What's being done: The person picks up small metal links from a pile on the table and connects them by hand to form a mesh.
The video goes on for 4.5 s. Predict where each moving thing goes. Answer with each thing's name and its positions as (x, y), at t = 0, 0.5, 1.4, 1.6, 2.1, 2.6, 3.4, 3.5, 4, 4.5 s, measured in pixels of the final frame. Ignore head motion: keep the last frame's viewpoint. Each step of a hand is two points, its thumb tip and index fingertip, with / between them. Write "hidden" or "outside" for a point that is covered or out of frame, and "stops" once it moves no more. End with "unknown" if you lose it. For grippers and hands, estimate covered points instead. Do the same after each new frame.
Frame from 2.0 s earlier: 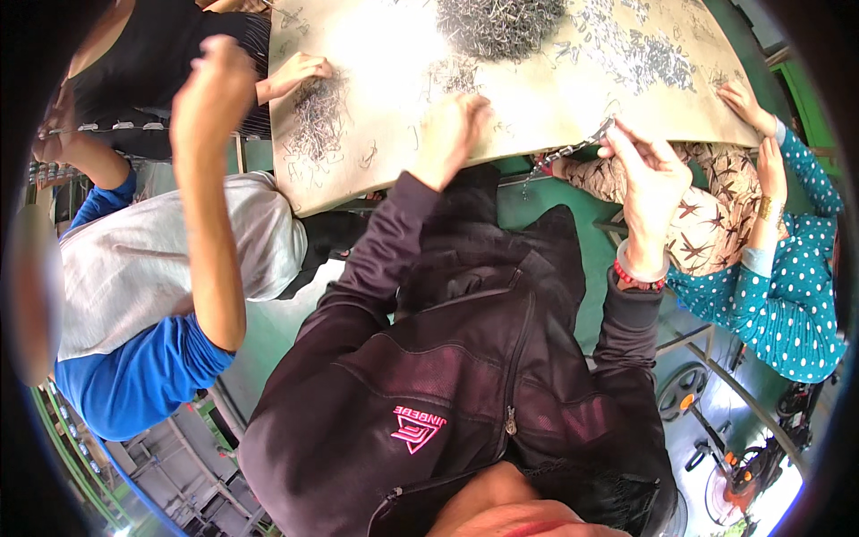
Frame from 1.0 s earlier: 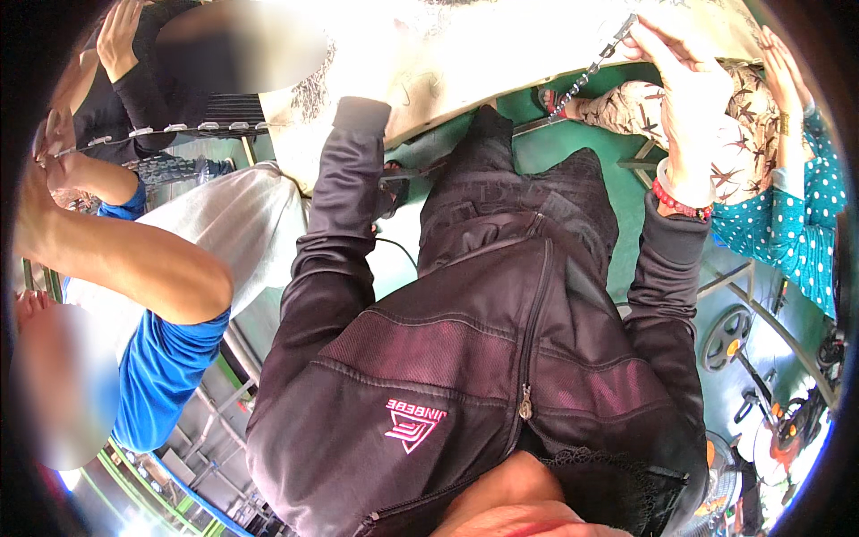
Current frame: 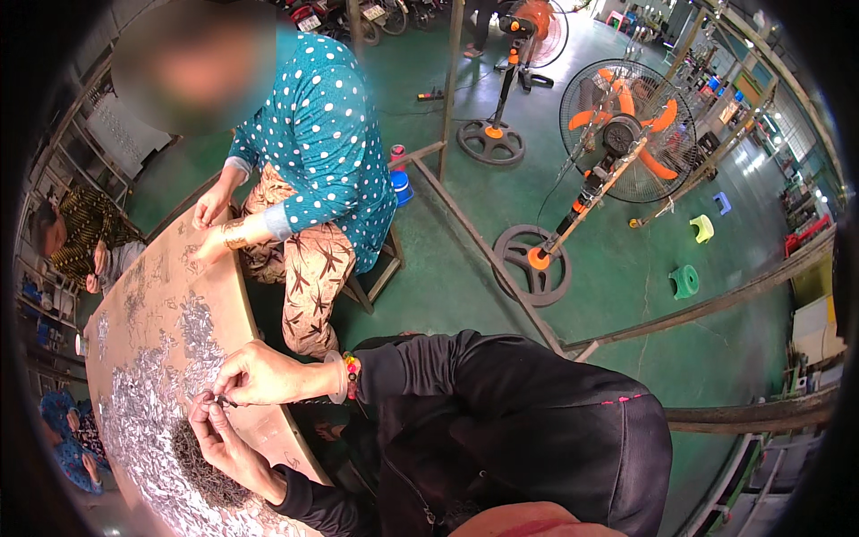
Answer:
long chain of metal plates and hooks: (219, 401) (178, 365) (673, 65) (713, 57) (707, 25) hidden hidden hidden hidden hidden
left hand: (210, 406)/(209, 396) (169, 364)/(164, 349) (305, 363)/(309, 361) (302, 378)/(304, 374) (304, 382)/(306, 378) (308, 370)/(315, 368) (280, 472)/(280, 474) (280, 471)/(280, 473) (266, 501)/(263, 502) (282, 484)/(280, 485)
right hand: (233, 394)/(226, 391) (202, 376)/(193, 366) (694, 29)/(685, 11) (732, 30)/(728, 20) outside unknown

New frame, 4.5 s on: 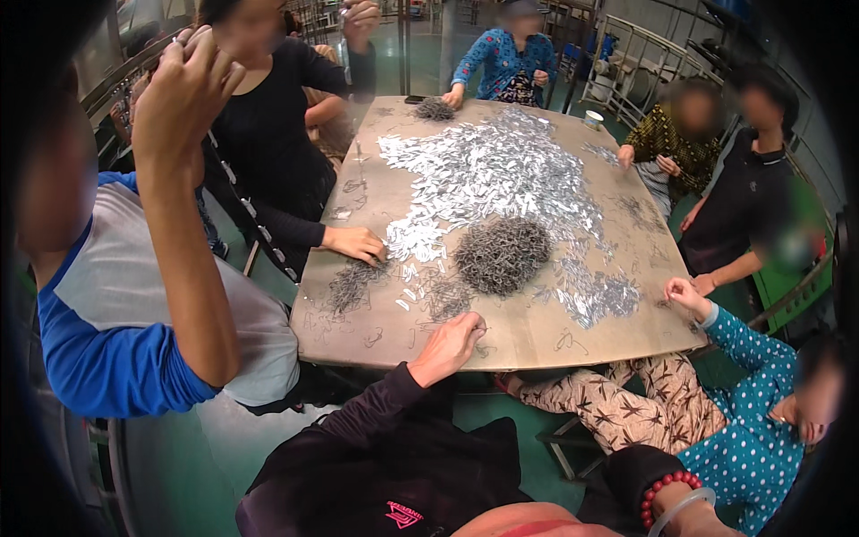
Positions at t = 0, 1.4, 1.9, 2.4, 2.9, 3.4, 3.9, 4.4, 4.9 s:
short chain of metal plates and hooks: hidden hidden hidden hidden (539, 358) (534, 372) (537, 367) (543, 375) (585, 389)
left hand: (479, 332)/(477, 328) (513, 352)/(513, 349) (512, 359)/(513, 358) (532, 345)/(531, 344) (537, 356)/(539, 353) (530, 371)/(532, 369) (532, 370)/(533, 367) (529, 383)/(530, 373) (438, 346)/(435, 342)
right hand: (734, 527)/(743, 522) (602, 327)/(601, 321) (590, 320)/(589, 313) (571, 317)/(571, 308) (541, 368)/(546, 353) (590, 323)/(591, 316) (569, 341)/(575, 322) (548, 376)/(562, 360) (584, 392)/(596, 380)

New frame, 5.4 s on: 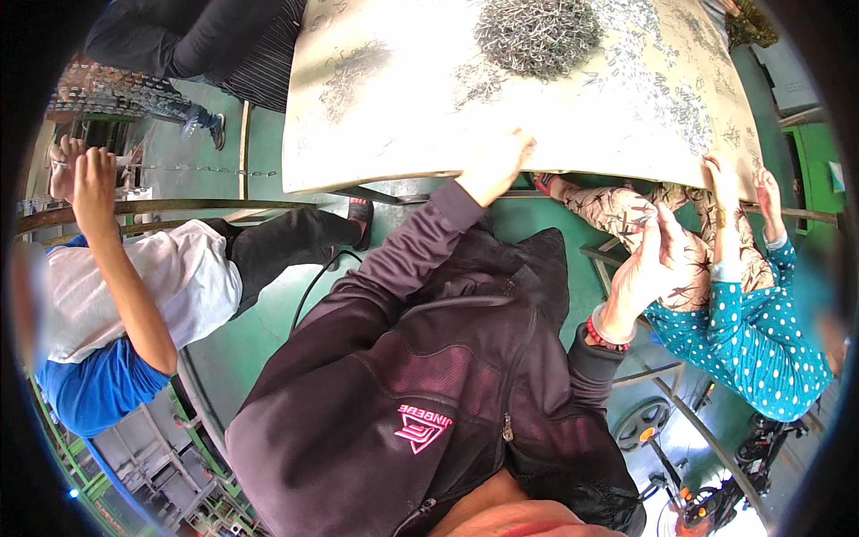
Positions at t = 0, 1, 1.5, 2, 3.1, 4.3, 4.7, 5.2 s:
short chain of metal plates and hooks: (651, 213) (646, 219) (635, 211) (618, 208) (622, 192) (611, 202) (604, 204) (611, 195)
left hand: (522, 149)/(525, 143) (485, 74)/(487, 69) (629, 214)/(631, 206) (608, 204)/(613, 203) (606, 194)/(606, 186) (465, 53)/(462, 46) (536, 103)/(540, 104) (606, 194)/(610, 190)
right hand: (651, 221)/(664, 207) (641, 222)/(652, 208) (624, 221)/(641, 206) (656, 132)/(655, 133) (633, 194)/(644, 178) (625, 207)/(636, 193) (617, 210)/(629, 196) (610, 207)/(618, 196)

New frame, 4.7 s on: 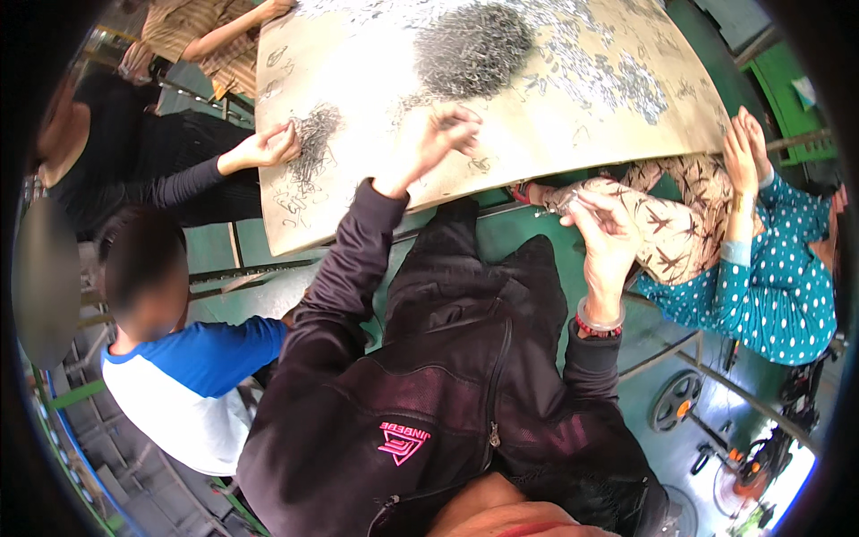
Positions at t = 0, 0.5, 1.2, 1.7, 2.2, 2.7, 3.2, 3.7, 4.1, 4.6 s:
short chain of metal plates and hooks: (558, 205) (564, 195) (553, 186) (576, 179) (556, 189) (551, 194) (537, 176) (503, 197) (511, 196) (518, 197)
left hand: (472, 126)/(476, 125) (558, 195)/(561, 190) (548, 189)/(550, 185) (562, 187)/(561, 179) (459, 135)/(451, 134) (534, 173)/(531, 171) (528, 177)/(525, 168) (495, 197)/(494, 192) (504, 203)/(503, 199) (510, 202)/(509, 196)
right hand: (573, 207)/(581, 190) (566, 206)/(571, 192) (599, 115)/(593, 102) (586, 179)/(593, 158) (573, 189)/(579, 171) (564, 194)/(568, 177) (548, 177)/(550, 157) (466, 116)/(467, 111) (559, 119)/(563, 114) (599, 104)/(597, 96)

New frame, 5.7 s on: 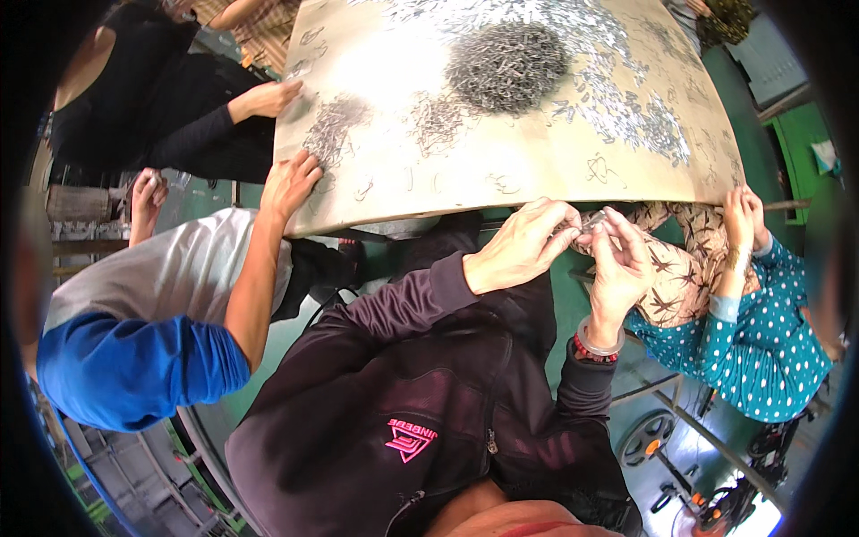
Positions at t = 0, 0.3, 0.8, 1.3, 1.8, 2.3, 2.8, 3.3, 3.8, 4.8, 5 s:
short chain of metal plates and hooks: (585, 227) (542, 231) (557, 233) (547, 229) (571, 222) (557, 228) (556, 199) (553, 204) (533, 213) (559, 219) (564, 215)
left hand: (571, 236)/(571, 224) (521, 195)/(518, 171) (438, 120)/(433, 118) (533, 190)/(535, 186) (563, 223)/(565, 218) (549, 233)/(550, 227) (545, 216)/(544, 208) (540, 214)/(541, 206) (448, 151)/(445, 147) (556, 224)/(554, 213) (558, 219)/(557, 208)
right hand: (592, 232)/(602, 211) (580, 226)/(590, 210) (573, 230)/(582, 212) (562, 234)/(574, 212) (578, 229)/(588, 209) (566, 114)/(571, 106) (568, 189)/(580, 156) (562, 208)/(573, 186) (562, 218)/(570, 206) (562, 228)/(571, 216) (560, 229)/(572, 216)

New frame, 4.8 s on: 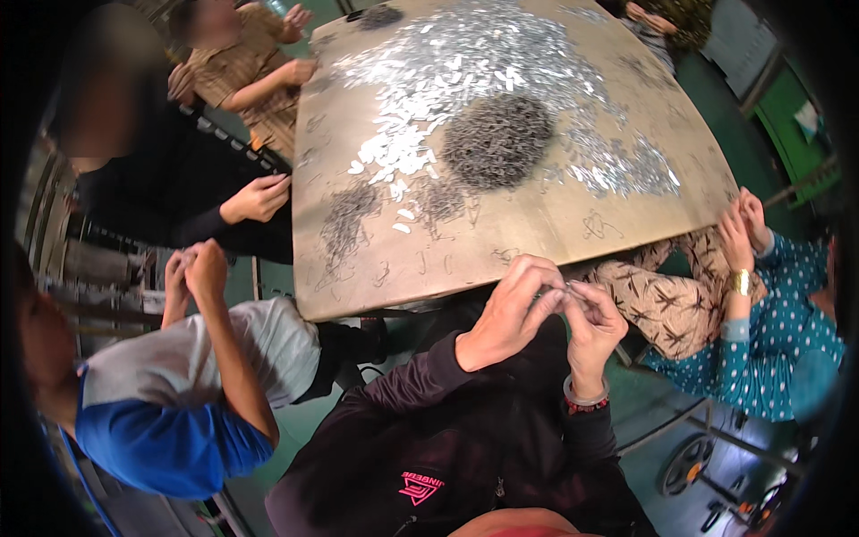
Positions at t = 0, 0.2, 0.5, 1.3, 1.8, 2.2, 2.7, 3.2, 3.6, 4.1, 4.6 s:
short chain of metal plates and hooks: (562, 289) (566, 284) (555, 283) (543, 292) (566, 296) (536, 309) (544, 302) (548, 323) (573, 304) (587, 295) (588, 298)
left hand: (559, 294)/(557, 285) (562, 289)/(559, 279) (546, 283)/(546, 279) (538, 298)/(539, 292) (554, 303)/(553, 296) (519, 261)/(511, 242) (479, 218)/(475, 211) (493, 222)/(499, 208) (558, 269)/(564, 253) (578, 301)/(580, 291) (576, 303)/(580, 291)
right hand: (567, 295)/(573, 283) (565, 296)/(574, 283) (604, 244)/(605, 229) (603, 220)/(609, 187) (580, 298)/(582, 275) (572, 300)/(575, 284) (581, 298)/(583, 286) (587, 306)/(589, 293) (584, 302)/(587, 288) (587, 301)/(590, 289) (595, 299)/(597, 283)

